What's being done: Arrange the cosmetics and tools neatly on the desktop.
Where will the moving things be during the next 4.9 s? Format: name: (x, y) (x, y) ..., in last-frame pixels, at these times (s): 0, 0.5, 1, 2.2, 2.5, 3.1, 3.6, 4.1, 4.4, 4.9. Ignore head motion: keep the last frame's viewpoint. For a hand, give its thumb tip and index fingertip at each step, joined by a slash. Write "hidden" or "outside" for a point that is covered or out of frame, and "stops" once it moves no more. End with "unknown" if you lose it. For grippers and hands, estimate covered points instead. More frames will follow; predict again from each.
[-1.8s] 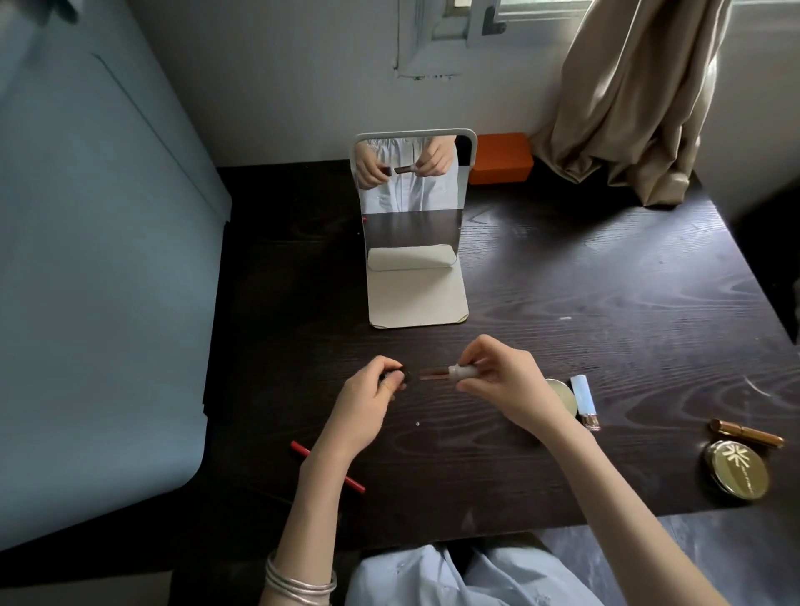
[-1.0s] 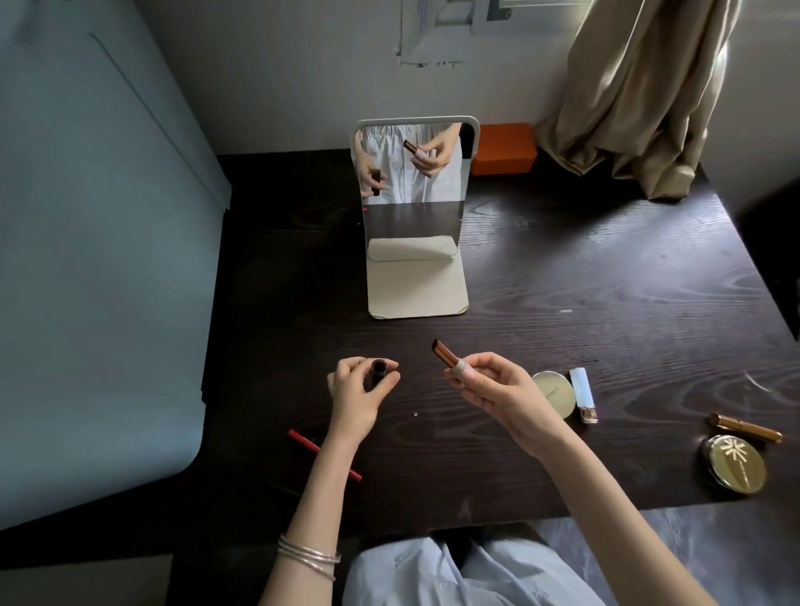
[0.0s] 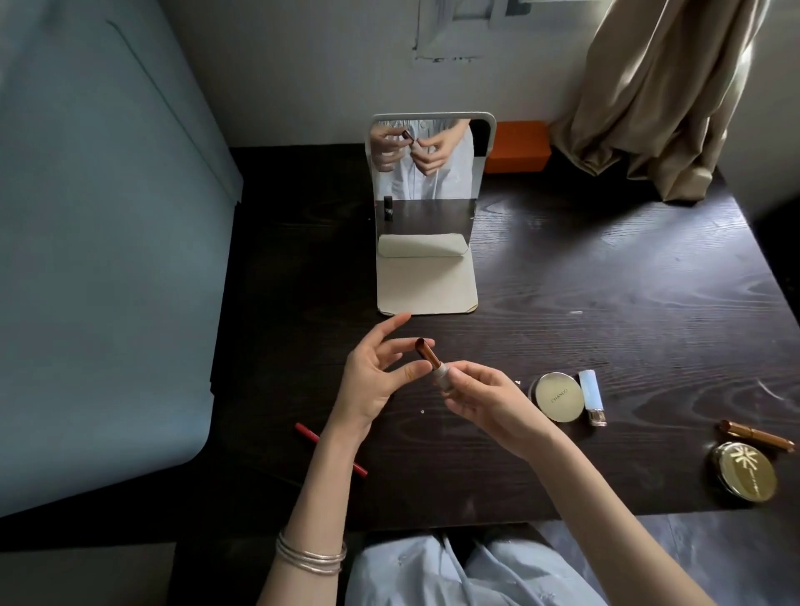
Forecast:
dark red lipstick with silver base: (435, 364) (439, 363) (442, 351) (447, 332) (444, 325) (475, 296) (493, 247) (484, 247) stops
left hand: (432, 364)/(414, 316) (456, 366)/(433, 328) (453, 351)/(442, 338) (464, 338)/(450, 319) (459, 333)/(448, 314) (464, 302)/(450, 271) (450, 295)/(441, 273) (443, 289)/(436, 270) (452, 291)/(445, 270) (561, 374)/(564, 346)
right hand: (447, 372)/(433, 375) (424, 396)/(446, 374) (436, 381)/(438, 364) (436, 343)/(451, 328) (442, 352)/(449, 324) (468, 313)/(473, 287) (487, 254)/(495, 243) (482, 254)/(487, 240) (490, 262)/(504, 233) (613, 384)/(639, 359)

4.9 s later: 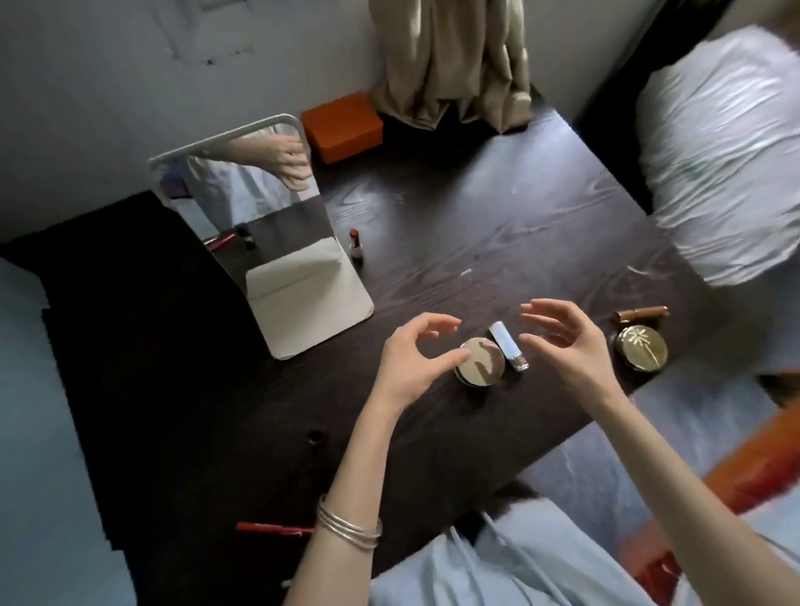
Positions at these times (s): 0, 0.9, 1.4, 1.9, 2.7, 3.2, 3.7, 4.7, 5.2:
rose-gold lipstick: (519, 362) (525, 352) (489, 337) (402, 369) (441, 330) (455, 346) (465, 361) (412, 387) (394, 397)
light blue lipstick cap: (504, 339) (500, 337) (452, 330) (368, 390) (337, 398) (393, 409) (400, 400) (381, 412) (381, 412)
left hand: (468, 355)/(461, 327) (499, 364)/(487, 340) (456, 349)/(433, 309) (376, 404)/(353, 384) (355, 399)/(342, 377) (400, 408)/(395, 391) (405, 403)/(396, 382) (411, 395)/(398, 378) (395, 382)/(383, 379)
right hand: (517, 339)/(528, 307) (514, 358)/(515, 336) (476, 353)/(466, 312) (396, 389)/(387, 369) (453, 346)/(445, 323) (461, 364)/(458, 341) (469, 376)/(466, 357) (423, 406)/(413, 386) (404, 430)/(407, 385)

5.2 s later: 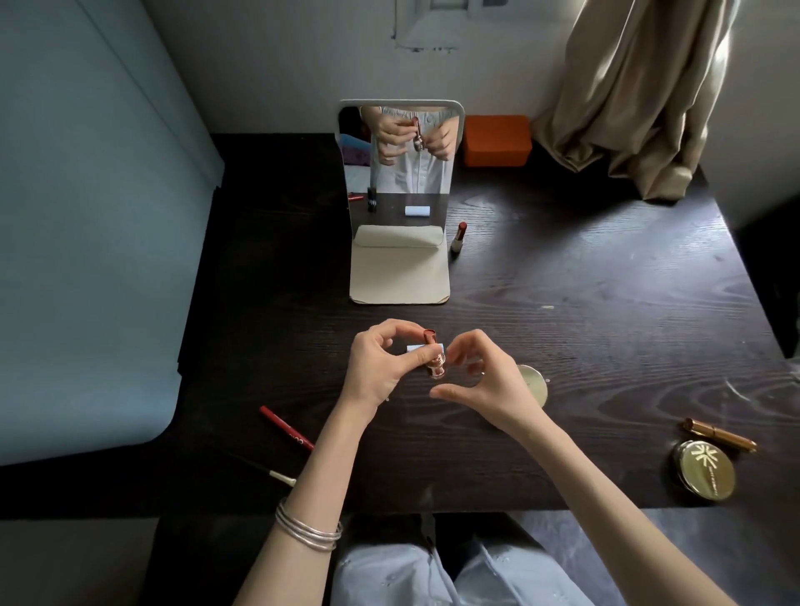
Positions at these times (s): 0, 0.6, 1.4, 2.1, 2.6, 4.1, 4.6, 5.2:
rose-gold lipstick: (435, 357) (447, 353) (449, 342) (453, 345) (456, 339) (460, 263) stops
left hand: (441, 347)/(433, 338) (451, 347)/(443, 339) (447, 326)/(449, 319) (452, 330)/(454, 324) (455, 323)/(457, 317) (438, 291)/(430, 274) (437, 296)/(433, 281) (456, 307)/(453, 285)
right hand: (428, 393)/(448, 359) (440, 377)/(453, 335) (452, 361)/(452, 311) (453, 364)/(457, 313) (457, 356)/(457, 308) (458, 270)/(466, 256) (456, 266)/(465, 251) (497, 315)/(516, 293)

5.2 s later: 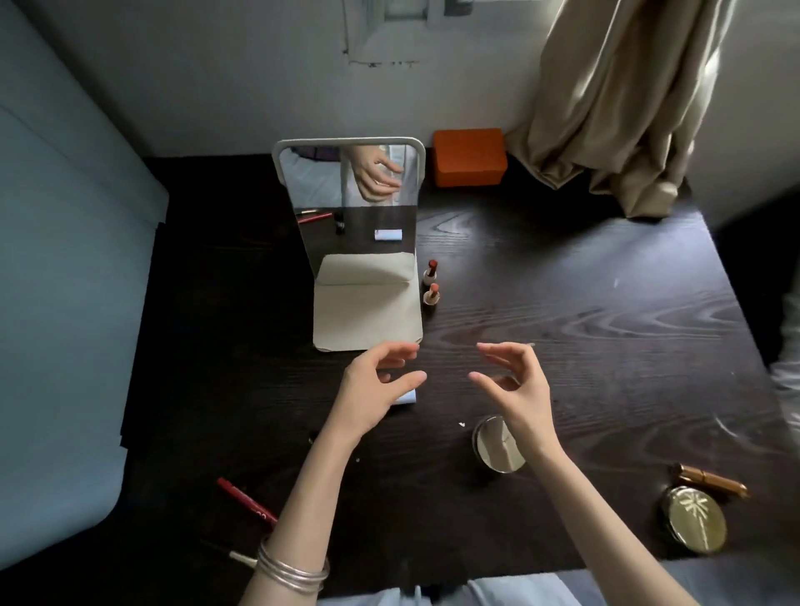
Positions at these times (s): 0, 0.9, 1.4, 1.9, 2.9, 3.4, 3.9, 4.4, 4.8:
gold lipstick with orange tip: (690, 474) (690, 474) (694, 469) (697, 445) (371, 423) (322, 376) (380, 377) (371, 417) (366, 419)
gold lipstick cap: (725, 485) (726, 482) (727, 481) (729, 462) (411, 426) (537, 386) (475, 396) (438, 428) (435, 429)
left hand: (424, 373)/(420, 347) (630, 497)/(632, 466) (711, 501)/(706, 473) (709, 468)/(704, 433) (383, 438)/(382, 410) (300, 396)/(298, 373) (365, 395)/(362, 377) (365, 428)/(377, 405) (362, 430)/(367, 404)
right hand: (471, 375)/(490, 351) (713, 511)/(733, 493) (721, 493)/(722, 468) (722, 474)/(731, 452) (401, 437)/(400, 412) (531, 401)/(531, 376) (464, 409)/(469, 387) (427, 436)/(425, 415) (425, 436)/(424, 410)

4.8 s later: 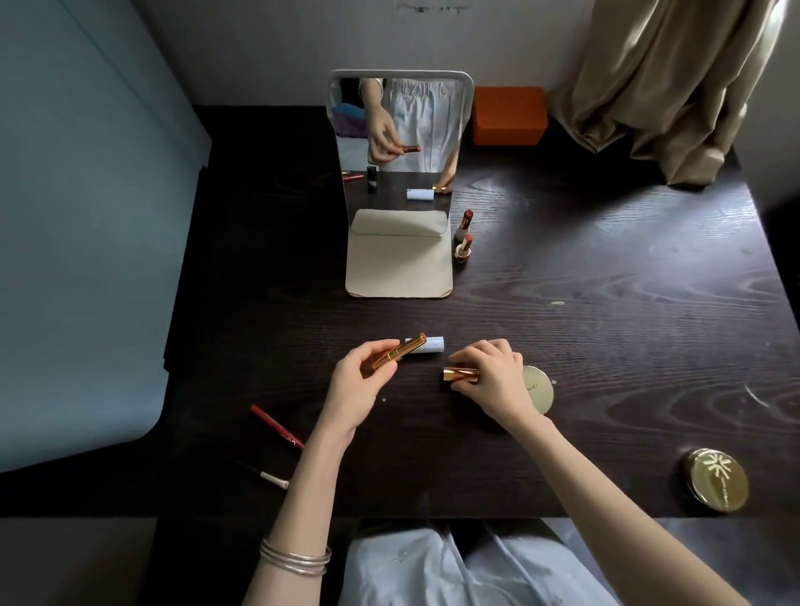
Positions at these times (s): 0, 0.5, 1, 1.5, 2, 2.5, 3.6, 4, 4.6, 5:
gold lipstick with orange tip: (398, 352) (446, 326) (454, 324) (453, 323) (464, 318) (466, 317) (463, 296) (465, 286) (470, 265) (463, 267)
left hand: (394, 362)/(400, 339) (445, 351)/(435, 320) (451, 350)/(438, 305) (467, 347)/(434, 280) (462, 341)/(435, 282) (465, 339)/(448, 279) (467, 321)/(450, 259) (475, 314)/(451, 255) (433, 308)/(424, 271) (431, 305)/(422, 270)
right hand: (451, 379)/(451, 356) (432, 341)/(446, 335) (454, 319)/(451, 316) (449, 319)/(457, 315) (461, 310)/(464, 308) (462, 313)/(466, 303) (461, 293)/(464, 284) (464, 283)/(466, 275) (469, 266)/(472, 258) (465, 269)/(465, 262)

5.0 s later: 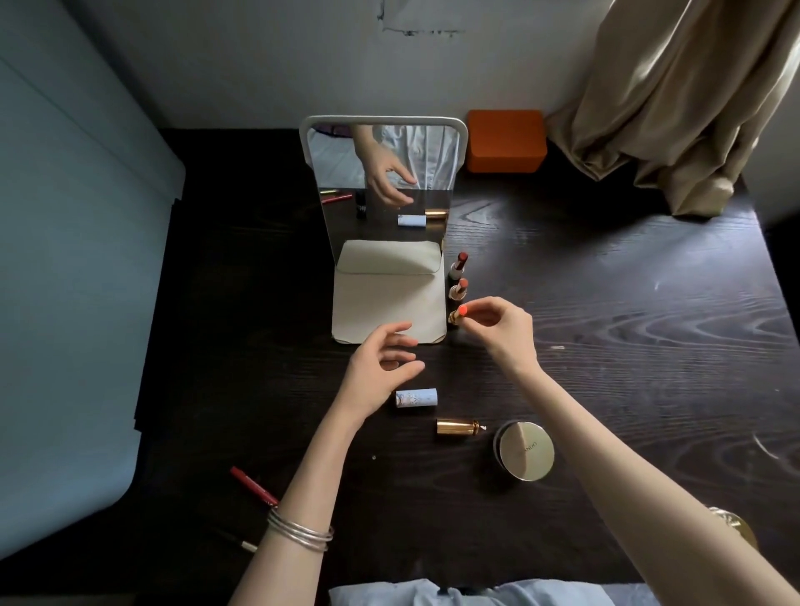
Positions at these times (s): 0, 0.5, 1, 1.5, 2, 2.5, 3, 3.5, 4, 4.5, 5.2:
black lipstick cap: (330, 440) (330, 440) (330, 440) (330, 435) (447, 354) (480, 264) stops
left hand: (423, 365)/(413, 326) (403, 378)/(396, 338) (328, 446)/(322, 403) (323, 445)/(319, 409) (369, 412)/(366, 376) (372, 389)/(366, 354) (371, 389)/(367, 355) (363, 404)/(357, 371) (367, 408)/(360, 375) (363, 416)/(357, 383) (350, 439)/(342, 406)
right hand: (460, 319)/(460, 312) (462, 330)/(477, 306) (373, 433)/(371, 416) (335, 443)/(332, 418) (449, 366)/(450, 352) (479, 275)/(482, 262) (480, 277)/(485, 264) (478, 274)/(484, 262) (477, 273)/(482, 259) (468, 327)/(476, 315) (415, 404)/(409, 385)

